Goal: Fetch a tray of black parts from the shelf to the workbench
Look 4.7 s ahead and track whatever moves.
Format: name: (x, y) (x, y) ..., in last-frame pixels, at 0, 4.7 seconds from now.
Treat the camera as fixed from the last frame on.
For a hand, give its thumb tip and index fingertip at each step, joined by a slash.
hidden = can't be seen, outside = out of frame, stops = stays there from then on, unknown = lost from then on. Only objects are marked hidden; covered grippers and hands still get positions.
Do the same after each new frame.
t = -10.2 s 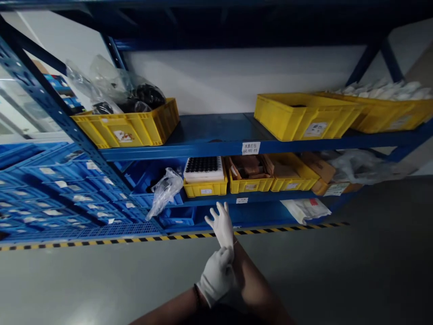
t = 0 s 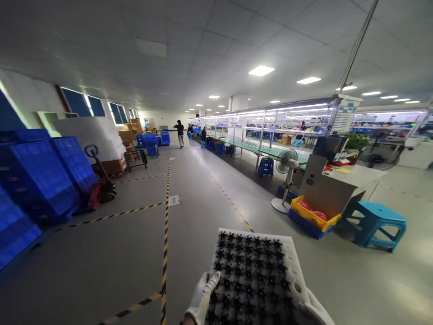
white foam tray of black parts: (252, 282) (208, 133)
left hand: (217, 268)/(218, 270) (206, 131)/(206, 133)

